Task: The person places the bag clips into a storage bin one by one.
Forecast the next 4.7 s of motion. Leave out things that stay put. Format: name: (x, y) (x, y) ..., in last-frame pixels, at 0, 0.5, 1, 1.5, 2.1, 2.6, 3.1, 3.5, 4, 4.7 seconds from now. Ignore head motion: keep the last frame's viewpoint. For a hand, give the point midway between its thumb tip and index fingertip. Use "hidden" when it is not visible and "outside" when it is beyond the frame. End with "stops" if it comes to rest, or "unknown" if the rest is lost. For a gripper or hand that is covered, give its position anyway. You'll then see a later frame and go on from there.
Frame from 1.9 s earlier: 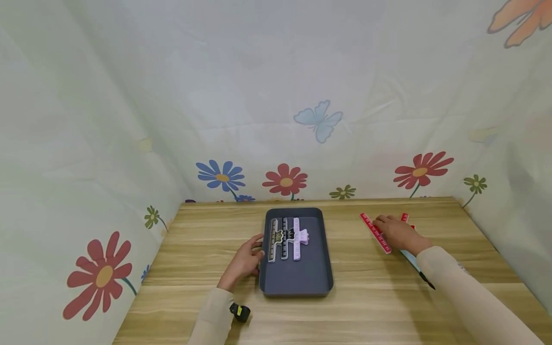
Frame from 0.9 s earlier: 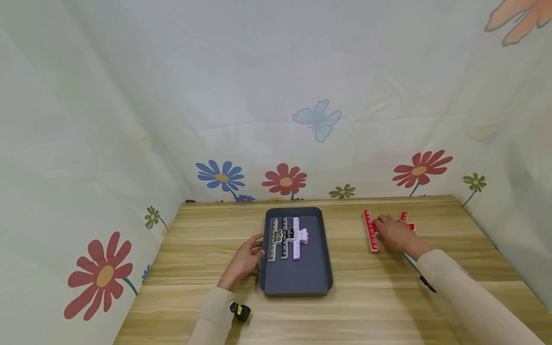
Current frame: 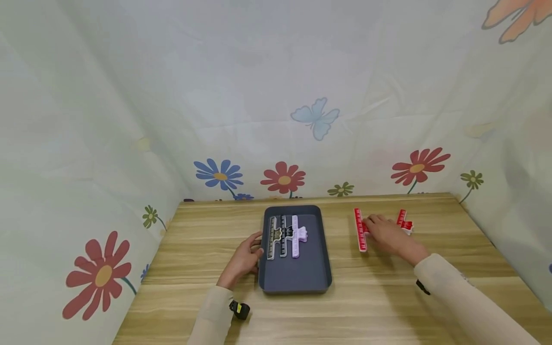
red bag clip: (361, 230) (356, 231) (344, 231) (333, 227) (319, 226) (315, 229) (312, 234) (310, 235) stops
right hand: (356, 227) (350, 228) (339, 227) (329, 224) (315, 222) (313, 224) (309, 226) (305, 228) stops

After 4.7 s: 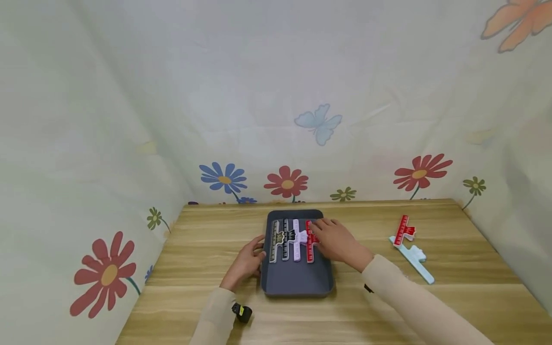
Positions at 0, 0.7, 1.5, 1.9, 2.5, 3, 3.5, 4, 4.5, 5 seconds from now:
light blue bag clip: (413, 259) (413, 259) (413, 259) (413, 259) (411, 258) (412, 258) (406, 258) (397, 260) (387, 256) (381, 255)
right hand: (306, 233) (340, 232) (390, 231) (400, 238) (403, 250) (405, 250) (399, 249) (390, 253) (383, 251) (377, 251)

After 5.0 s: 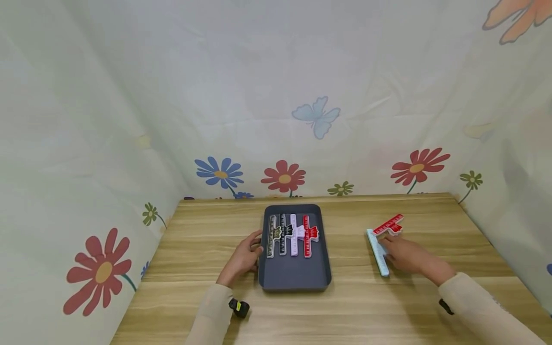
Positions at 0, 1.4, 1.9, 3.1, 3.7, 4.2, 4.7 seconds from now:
light blue bag clip: (379, 251) (345, 238) (320, 236) (286, 249) (274, 257) (271, 261) (271, 261)
right hand: (374, 246) (341, 235) (318, 233) (284, 244) (272, 252) (269, 255) (269, 256)

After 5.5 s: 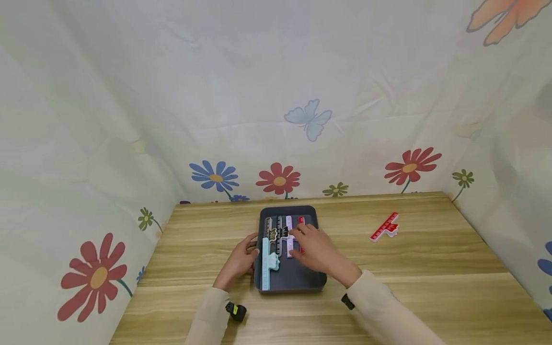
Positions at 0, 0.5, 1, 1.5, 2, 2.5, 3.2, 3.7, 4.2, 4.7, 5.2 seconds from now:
red bag clip: (386, 226) (386, 226) (386, 226) (386, 226) (386, 226) (385, 226) (385, 225) (387, 225) (381, 220) (372, 218) (361, 219)
right hand: (284, 241) (315, 227) (345, 223) (368, 222) (380, 224) (384, 227) (382, 226) (383, 224) (378, 220) (369, 219) (360, 220)

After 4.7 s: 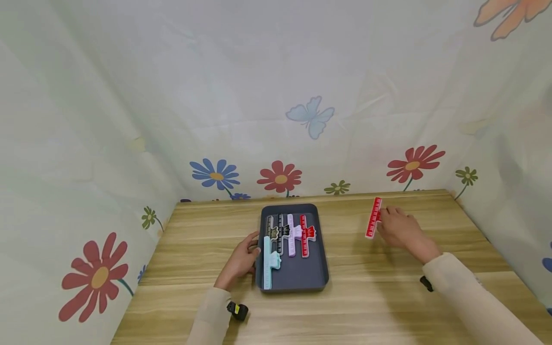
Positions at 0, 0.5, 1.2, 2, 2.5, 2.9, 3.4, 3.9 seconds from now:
red bag clip: (374, 218) (364, 219) (336, 234) (299, 250) (295, 257) (292, 262) stops
right hand: (372, 218) (362, 219) (333, 230) (296, 245) (292, 251) (289, 256) stops

